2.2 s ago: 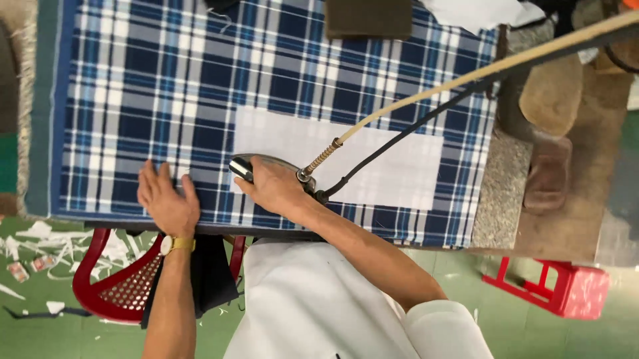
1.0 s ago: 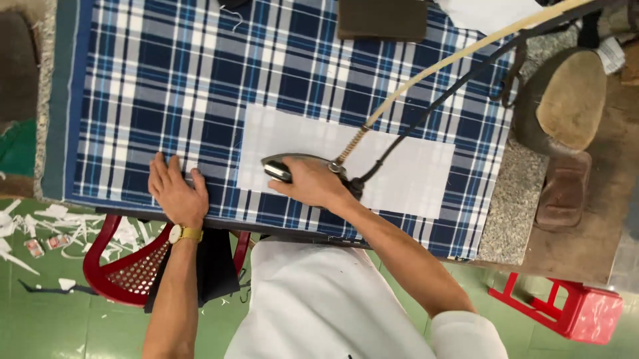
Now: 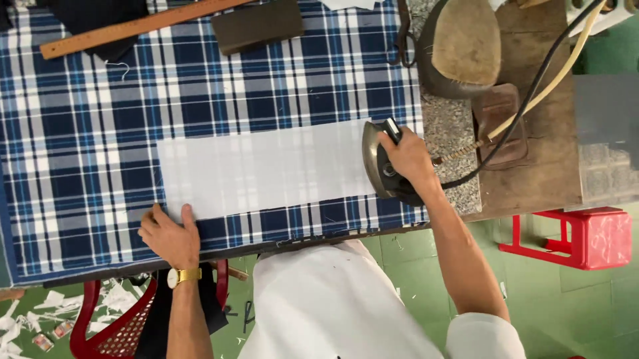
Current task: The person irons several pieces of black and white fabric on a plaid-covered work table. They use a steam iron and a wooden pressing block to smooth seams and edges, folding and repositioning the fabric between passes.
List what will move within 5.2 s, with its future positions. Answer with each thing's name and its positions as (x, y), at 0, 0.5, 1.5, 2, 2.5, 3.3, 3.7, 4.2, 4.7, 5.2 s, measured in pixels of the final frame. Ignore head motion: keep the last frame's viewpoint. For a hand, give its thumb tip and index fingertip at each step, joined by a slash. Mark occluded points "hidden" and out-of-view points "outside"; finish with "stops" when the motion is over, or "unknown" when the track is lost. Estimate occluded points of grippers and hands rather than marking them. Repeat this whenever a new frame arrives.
steam iron: (391, 163) (499, 165) (517, 129) stops
white rectangular fabric strip: (268, 170) (269, 172) (329, 163) (349, 160) (262, 223) (146, 284) hidden hidden hidden hidden
curved black fabric piece: (100, 20) (100, 20) (100, 20) (100, 20) (100, 20) (100, 20) (100, 20) (100, 20) (100, 20) outside
long wooden ruler: (145, 25) (145, 25) (145, 25) (145, 25) (145, 25) (145, 25) (145, 25) (145, 25) (158, 26) (170, 40)
left hand: (187, 203)/(156, 204) (187, 205)/(172, 201) (296, 174)/(292, 172) (336, 167)/(317, 166) (240, 247)/(233, 240) (141, 316)/(126, 337) (45, 312)/(26, 319) (46, 135)/(39, 130) (104, 2)/(97, 26) outside
right hand: (379, 136)/(394, 143) (504, 134)/(512, 155) (552, 87)/(561, 86) (474, 134)/(474, 129) (339, 154)/(334, 154) (321, 145)/(317, 146) (353, 146)/(350, 142) (364, 155)/(393, 121) stops

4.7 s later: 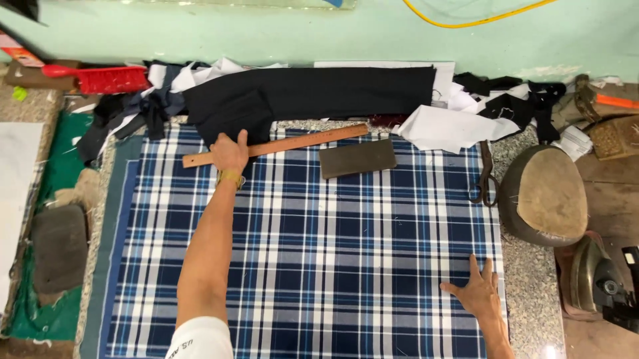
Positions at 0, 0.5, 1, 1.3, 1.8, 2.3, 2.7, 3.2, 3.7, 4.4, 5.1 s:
curved black fabric piece: (235, 118) (234, 116) (188, 161) (278, 257) (285, 249) (332, 284) (343, 289) (350, 274) (348, 227) (328, 237) (331, 235)
left hand: (243, 129)/(229, 142) (209, 115)/(202, 109) (148, 141)/(147, 125) (381, 294)/(388, 283) (263, 298)/(252, 296) (352, 330)/(349, 342) (266, 246)/(259, 228) (262, 226)/(259, 224) (202, 234)/(201, 232) (238, 276)/(239, 264) (235, 280)/(234, 280)
right hand: (441, 283)/(474, 255) (440, 282)/(474, 254) (442, 288)/(474, 258) (440, 289)/(472, 262) (405, 270)/(416, 258) (430, 265)/(437, 251) (456, 271)/(464, 265) (460, 262)/(457, 258) (506, 263)/(501, 256) (429, 291)/(435, 284) (427, 320)/(421, 317)

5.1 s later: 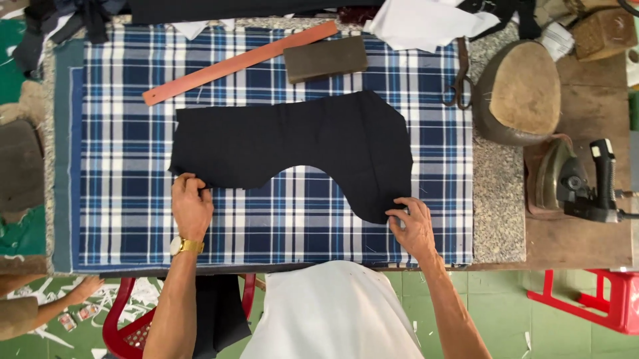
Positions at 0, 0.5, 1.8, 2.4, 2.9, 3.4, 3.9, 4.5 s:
curved black fabric piece: (298, 138) (294, 139) (293, 139) (301, 143) (254, 193) (302, 157) (292, 151) (280, 161)
left hand: (203, 188)/(201, 187) (203, 197)/(201, 197) (204, 199)/(202, 196) (162, 182)/(158, 175) (74, 107)/(65, 98) (295, 152)/(284, 131) (320, 191)/(306, 165) (329, 203)/(328, 198)
right hand: (393, 216)/(388, 214) (397, 218)/(393, 215) (397, 218)/(393, 214) (421, 196)/(422, 196) (409, 178)/(408, 176) (389, 150)/(393, 136) (373, 159)/(381, 138) (364, 184)/(358, 176)

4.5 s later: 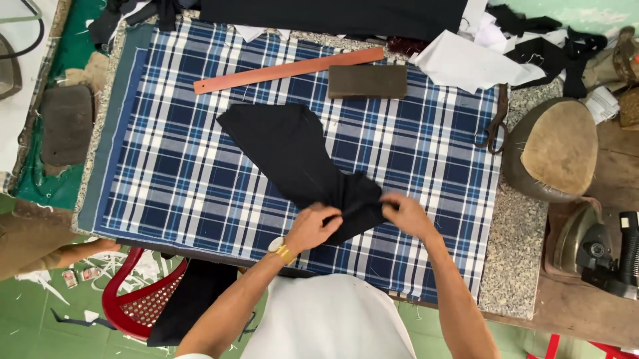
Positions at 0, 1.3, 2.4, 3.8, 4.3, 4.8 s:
steam iron: (594, 247) (594, 247) (594, 247) (594, 247) (596, 248) (603, 277)
curved black fabric piece: (305, 170) (307, 175) (335, 163) (309, 179) (318, 176) (323, 169)
left hand: (343, 219)/(343, 214) (316, 213)/(318, 212) (261, 180)/(263, 184) (373, 176)/(380, 152) (359, 186)/(353, 163) (341, 200)/(336, 178)
right hand: (380, 208)/(376, 198) (357, 105)/(360, 104) (434, 190)/(429, 186) (539, 223)/(574, 216) (611, 244)/outside (615, 255)/(625, 265)

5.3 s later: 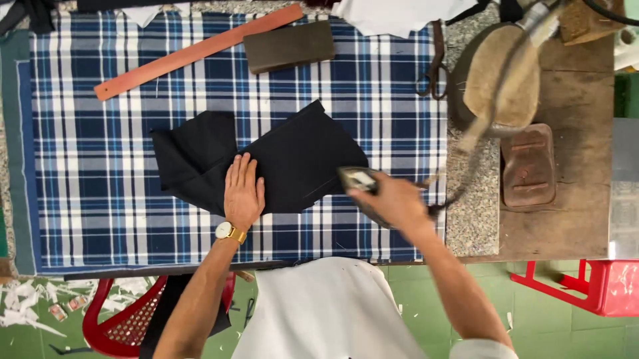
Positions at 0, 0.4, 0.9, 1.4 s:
steam iron: (379, 197) (278, 148) (365, 175) (487, 239)
curved black fabric piece: (260, 160) (246, 173) (257, 163) (264, 164)
left hand: (262, 178)/(255, 160) (244, 172)/(237, 160) (254, 174)/(247, 165) (257, 176)/(250, 166)
right hand: (350, 193)/(370, 183) (243, 147)/(263, 139) (349, 155)/(368, 159) (482, 206)/(495, 227)

